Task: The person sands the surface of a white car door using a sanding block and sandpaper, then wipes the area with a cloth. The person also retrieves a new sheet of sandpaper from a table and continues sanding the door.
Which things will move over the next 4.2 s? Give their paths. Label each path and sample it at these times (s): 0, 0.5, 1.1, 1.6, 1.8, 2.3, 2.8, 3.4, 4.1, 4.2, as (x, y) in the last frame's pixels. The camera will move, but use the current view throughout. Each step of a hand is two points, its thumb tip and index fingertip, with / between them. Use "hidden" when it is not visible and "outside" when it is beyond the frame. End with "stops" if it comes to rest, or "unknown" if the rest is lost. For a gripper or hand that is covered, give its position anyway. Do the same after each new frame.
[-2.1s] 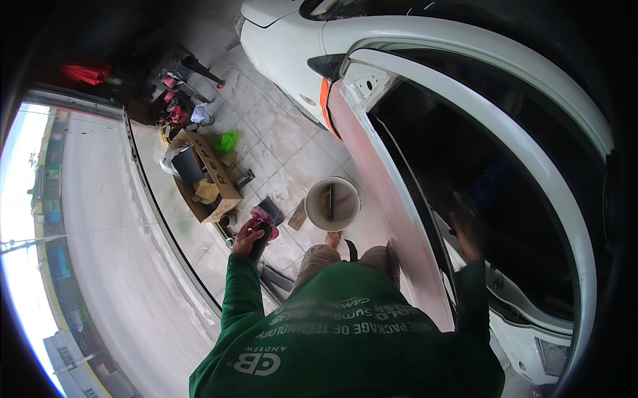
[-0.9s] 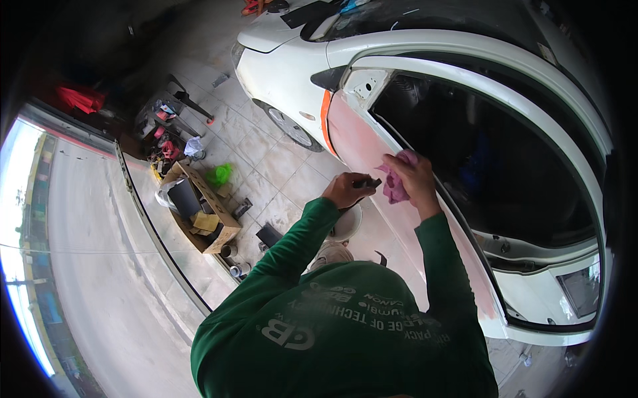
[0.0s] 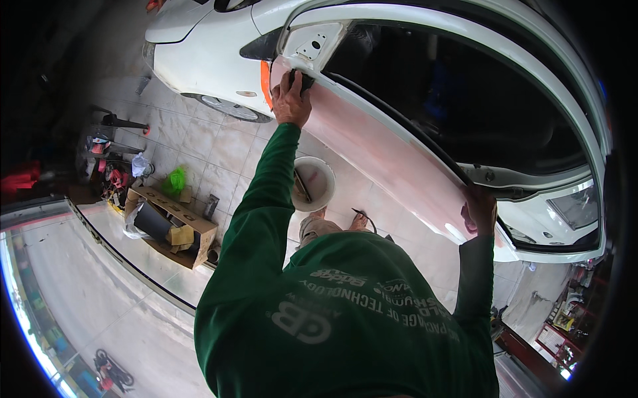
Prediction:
sanding block wrapped in black sandpaper: (301, 82) (318, 85) (362, 117) (292, 72) (294, 74) (309, 82) (293, 74) (289, 67) (296, 73) (288, 68)
pink cloth: (469, 216) (470, 226) (469, 233) (470, 229) (471, 227) (473, 231) (471, 232) (472, 228) stops
white car door with pink filler: (414, 136) (416, 139) (425, 148) (415, 135) (417, 136) (420, 141) (414, 142) (413, 136) stops
left hand: (308, 91)/(299, 72) (330, 97)/(320, 76) (365, 131)/(367, 109) (301, 82)/(291, 64) (306, 82)/(293, 64) (316, 92)/(311, 72) (301, 82)/(295, 67) (300, 73)/(289, 59) (307, 82)/(301, 65) (302, 79)/(295, 61)
right hand: (466, 191)/(468, 196) (463, 201)/(467, 206) (468, 204)/(470, 214) (466, 198)/(468, 206) stops

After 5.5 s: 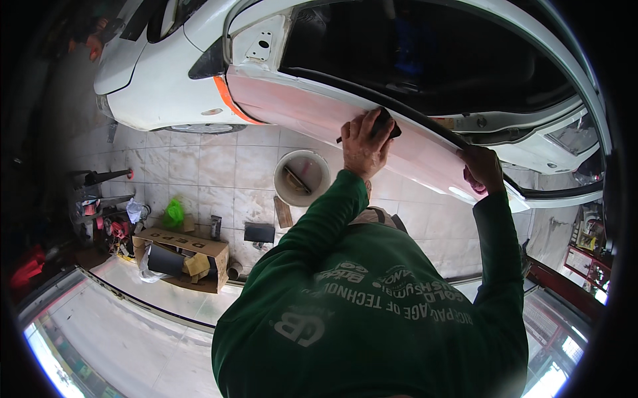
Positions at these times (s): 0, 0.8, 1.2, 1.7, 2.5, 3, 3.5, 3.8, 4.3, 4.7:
sanding block wrapped in black sandpaper: (384, 125) (375, 119) (420, 136) (384, 112) (499, 223) (485, 212) (497, 219) (487, 219) (495, 219) (408, 163)
pink cloth: (475, 181) (511, 207) (521, 215) (543, 200) (533, 236) (532, 235) (533, 235) (531, 234) (531, 235) (534, 240)
white car door with pink filler: (399, 111) (446, 134) (464, 145) (470, 139) (513, 220) (510, 224) (515, 220) (509, 228) (507, 219) (478, 188)
left hand: (382, 136)/(384, 117) (390, 125)/(381, 109) (426, 142)/(422, 126) (396, 116)/(387, 101) (497, 226)/(503, 218) (488, 214)/(490, 206) (498, 222)/(501, 215) (493, 216)/(493, 211) (497, 218)/(499, 212) (423, 161)/(415, 148)
right hand: (463, 151)/(465, 161) (509, 186)/(507, 176) (522, 203)/(520, 194) (551, 180)/(543, 186) (532, 230)/(528, 223) stops

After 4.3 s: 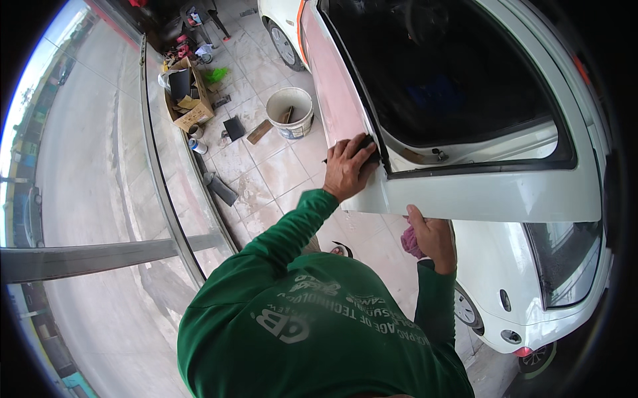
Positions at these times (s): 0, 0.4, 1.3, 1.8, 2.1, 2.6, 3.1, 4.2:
sanding block wrapped in black sandpaper: (365, 150) (323, 52) (321, 35) (333, 54) (319, 32) (353, 98) (358, 113) (324, 26)
pink cloth: (412, 241) (412, 249) (408, 253) (405, 251) (410, 258) (407, 242) (411, 240) (416, 252)
white car door with pink filler: (361, 104) (357, 91) (346, 62) (349, 54) (350, 65) (371, 103) (373, 110) (363, 60)
left hand: (370, 160)/(372, 141) (335, 62)/(335, 50) (328, 45)/(329, 35) (337, 60)/(338, 50) (327, 40)/(327, 32) (358, 108)/(360, 93) (365, 128)/(366, 111) (331, 33)/(332, 24)
right hand: (410, 209)/(411, 210) (416, 218)/(418, 222) (414, 232)/(415, 243) (410, 230)/(409, 242) (411, 240)/(412, 252) (407, 213)/(411, 211) (406, 209)/(409, 202) (436, 229)/(431, 238)

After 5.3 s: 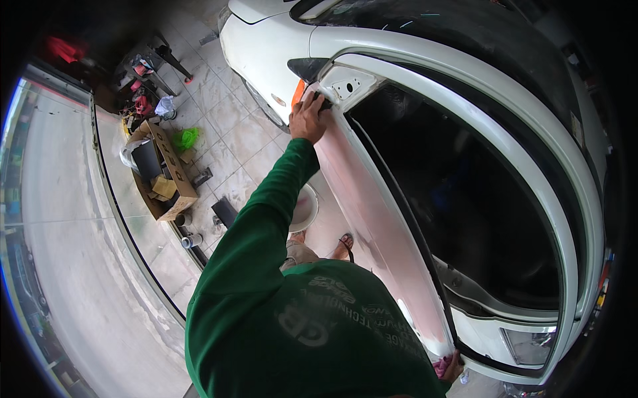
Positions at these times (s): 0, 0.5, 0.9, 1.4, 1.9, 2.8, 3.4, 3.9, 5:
sanding block wrapped in black sandpaper: (319, 101) (290, 138) (292, 222) (291, 219) (310, 203) (273, 219) (280, 228) (264, 246) (283, 192)
pink cloth: (443, 366) (437, 356) (329, 210) (295, 212) (295, 208) (294, 195) (331, 147) (351, 119) (305, 218)
white car door with pink filler: (404, 214) (423, 194) stops
left hand: (327, 116)/(325, 97) (273, 115)/(303, 116) (278, 202)/(311, 189) (296, 207)/(297, 209) (312, 205)/(308, 196) (281, 220)/(290, 210) (289, 224)/(292, 205) (270, 237)/(270, 230) (284, 174)/(289, 160)
right hand: (457, 350)/(450, 357) (450, 341)/(445, 351) (347, 234)/(362, 190) (455, 237)/(464, 245) (477, 239)/(491, 254) (346, 207)/(365, 183) (322, 134)/(326, 123) (362, 115)/(350, 104) (288, 198)/(293, 186)

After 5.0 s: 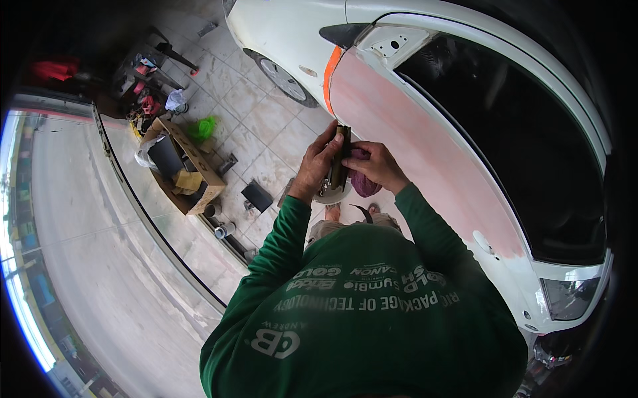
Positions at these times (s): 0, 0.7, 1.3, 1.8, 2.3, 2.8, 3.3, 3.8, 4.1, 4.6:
sanding block wrapped in black sandpaper: (340, 156) (387, 159) (410, 160) (404, 150) (366, 128) (348, 115) (319, 101) (338, 95) (346, 83) (349, 76)
pink cloth: (365, 180) (414, 175) (430, 168) (437, 155) (403, 136) (392, 124) (385, 111) (375, 132) (381, 120) (381, 114)
left hand: (342, 136)/(339, 124) (381, 145)/(370, 124) (409, 163)/(389, 141) (360, 151)/(376, 137) (350, 119)/(356, 111) (325, 97)/(343, 99) (311, 94)/(306, 85) (331, 80)/(322, 77) (346, 92)/(324, 66) (362, 92)/(349, 61)
right hand: (346, 161)/(346, 149) (394, 152)/(391, 157) (414, 145)/(415, 151) (422, 129)/(410, 129) (378, 109)/(372, 116) (360, 102)/(374, 108) (368, 109)/(368, 87) (346, 132)/(337, 80) (373, 99)/(357, 60) (373, 97)/(348, 66)

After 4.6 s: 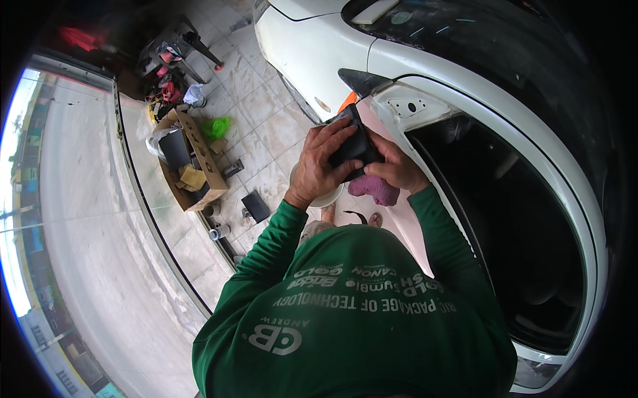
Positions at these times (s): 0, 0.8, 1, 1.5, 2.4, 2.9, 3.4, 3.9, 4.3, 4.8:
sanding block wrapped in black sandpaper: (351, 142) (349, 146) (352, 149) (356, 156) (352, 153) (340, 156) (367, 117) (370, 113) stops
pink cloth: (375, 188) (384, 184) (382, 187) (382, 188) (371, 184) (425, 113) (401, 55) (394, 52) (398, 50) (382, 60)
left hand: (360, 163)/(354, 127) (341, 143)/(342, 125) (337, 143)/(346, 120) (347, 163)/(344, 141) (355, 179)/(349, 155) (344, 160)/(344, 135) (377, 132)/(365, 108) (379, 130)/(372, 107) (376, 129)/(369, 105) (375, 127)/(370, 105)
right hand: (370, 170)/(354, 127) (372, 151)/(364, 135) (374, 151)/(363, 135) (372, 153)/(365, 142) (350, 160)/(357, 137) (392, 104)/(392, 74) (406, 58)/(396, 40) (395, 62)/(392, 50) (396, 55)/(399, 47) (385, 57)/(386, 57)

